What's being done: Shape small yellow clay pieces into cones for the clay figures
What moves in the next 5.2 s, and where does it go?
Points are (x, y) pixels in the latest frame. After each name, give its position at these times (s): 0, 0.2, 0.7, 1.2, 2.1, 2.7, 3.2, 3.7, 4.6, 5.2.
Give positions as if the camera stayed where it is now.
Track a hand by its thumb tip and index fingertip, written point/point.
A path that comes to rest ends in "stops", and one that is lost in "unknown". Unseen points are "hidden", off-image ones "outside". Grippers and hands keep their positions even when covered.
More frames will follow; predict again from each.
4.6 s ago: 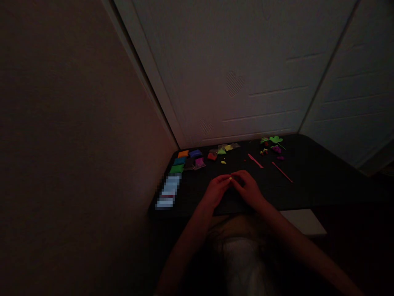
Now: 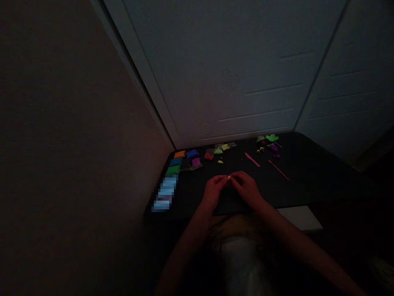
small yellow clay piece: (229, 177) (229, 176) (241, 187) (246, 200) (243, 202) (240, 202) (243, 204) (245, 210) (245, 210) (243, 206)
left hand: (228, 178)/(229, 177) (227, 178)/(229, 177) (238, 194)/(237, 185) (238, 203)/(241, 196) (238, 205)/(238, 199) (235, 206)/(236, 196) (236, 207)/(240, 202) (237, 212)/(239, 206) (241, 212)/(244, 203) (238, 210)/(243, 201)
right hand: (230, 178)/(230, 177) (231, 178)/(230, 178) (243, 190)/(243, 187) (247, 206)/(248, 201) (247, 208)/(244, 202) (247, 212)/(240, 202) (247, 208)/(243, 202) (246, 215)/(247, 208) stops

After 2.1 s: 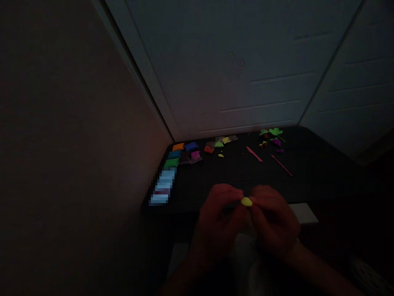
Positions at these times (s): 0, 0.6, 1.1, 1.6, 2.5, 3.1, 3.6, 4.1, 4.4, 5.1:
small yellow clay piece: (247, 201) (244, 201) (248, 204) (250, 212) (250, 211) (248, 206) (247, 205) (246, 202) stops
left hand: (242, 204)/(242, 198) (238, 205)/(240, 195) (239, 207)/(244, 202) (240, 212)/(244, 207) (245, 212)/(249, 203) (242, 209)/(248, 201) (242, 208)/(246, 200) unknown
right hand: (251, 208)/(249, 203) (250, 212)/(246, 202) (252, 207)/(249, 203) (251, 216)/(254, 210) (251, 217)/(254, 209) (251, 214)/(253, 209) (249, 213)/(252, 208) (251, 209)/(251, 202) stops

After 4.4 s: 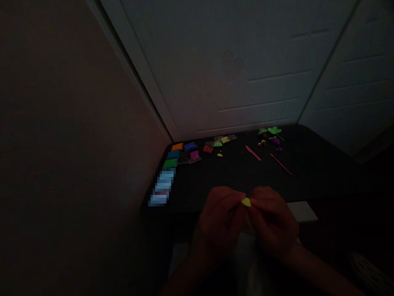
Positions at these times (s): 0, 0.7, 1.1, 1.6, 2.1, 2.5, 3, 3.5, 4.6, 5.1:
small yellow clay piece: (246, 202) (247, 199) (247, 198) (246, 195) (242, 197) (242, 197) (242, 197) (242, 194) (237, 186) (237, 183)
left hand: (240, 206)/(245, 199) (240, 204)/(244, 200) (240, 206)/(244, 198) (240, 197)/(245, 191) (239, 196)/(240, 194) (240, 197)/(236, 188) (241, 197)/(232, 180) (240, 195)/(232, 180) (234, 186)/(230, 177) (192, 168)/(191, 173)
right hand: (249, 210)/(250, 203) (249, 208)/(251, 202) (249, 204)/(249, 196) (245, 196)/(244, 194) (244, 200)/(244, 197) (247, 201)/(244, 196) (247, 200)/(243, 193) (245, 198)/(242, 192) (239, 188)/(237, 186) (238, 183)/(238, 183)

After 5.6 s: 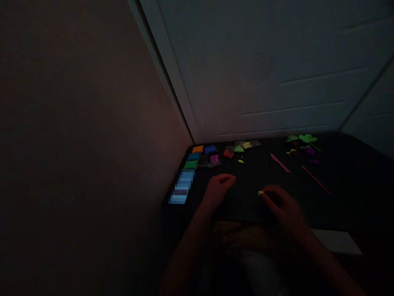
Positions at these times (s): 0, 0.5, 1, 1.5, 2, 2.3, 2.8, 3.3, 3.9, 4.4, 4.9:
small yellow clay piece: (260, 192) (274, 211) (280, 223) (279, 224) (278, 222) (277, 214) (275, 211) (275, 210) (270, 207) stops
left hand: (234, 177)/(234, 178) (272, 212)/(270, 206) (278, 225)/(274, 213) (275, 222)/(272, 214) (275, 220)/(272, 215) (272, 214)/(272, 210) (272, 211)/(269, 210) (272, 211)/(273, 208) (266, 202)/(269, 204) (268, 204)/(269, 206) (267, 203)/(270, 202)
right hand: (262, 195)/(261, 193) (277, 217)/(275, 209) (285, 224)/(283, 220) (284, 225)/(276, 221) (284, 225)/(277, 218) (281, 219)/(277, 208) (280, 217)/(274, 208) (278, 216)/(277, 210) (275, 212)/(273, 208) (276, 214)/(272, 206) (275, 210)/(273, 203)

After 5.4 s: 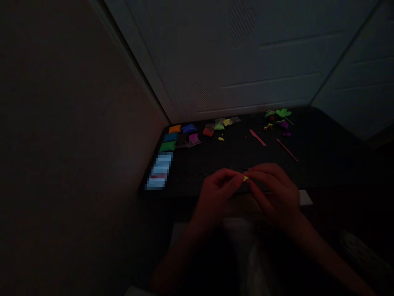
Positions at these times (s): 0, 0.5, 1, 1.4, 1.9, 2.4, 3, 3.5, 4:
small yellow clay piece: (245, 178) (247, 178) (246, 178) (246, 179) (246, 182) (245, 177) (238, 171) (243, 175) (243, 175)
left hand: (243, 176)/(243, 179) (241, 176)/(244, 175) (243, 178)/(243, 176) (244, 179)/(242, 177) (243, 179)/(241, 179) (238, 173)/(240, 174) (236, 173)/(235, 167) (242, 176)/(239, 172) (243, 176)/(240, 172)

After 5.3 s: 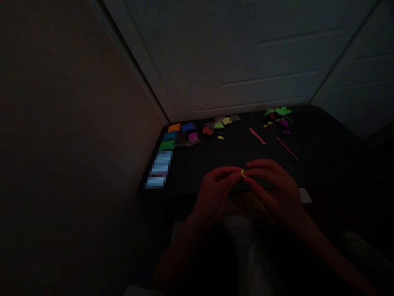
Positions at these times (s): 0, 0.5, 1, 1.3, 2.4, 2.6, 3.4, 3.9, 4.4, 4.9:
small yellow clay piece: (243, 173) (243, 173) (244, 173) (244, 174) (244, 176) (245, 176) (247, 182) (252, 184) (250, 183) (255, 183)
left hand: (242, 174)/(239, 171) (241, 176)/(240, 172) (242, 177)/(236, 167) (241, 177)/(236, 169) (243, 177)/(235, 169) (243, 177)/(235, 170) (241, 185)/(238, 178) (244, 189)/(243, 182) (243, 189)/(238, 182) (240, 189)/(237, 176)
right hand: (247, 182)/(244, 175) (246, 182)/(244, 175) (248, 181)/(246, 175) (247, 182)/(245, 177) (249, 185)/(247, 179) (250, 184)/(247, 179) (254, 191)/(248, 186) (257, 191)/(253, 188) (254, 194)/(253, 188) (257, 193)/(257, 187)

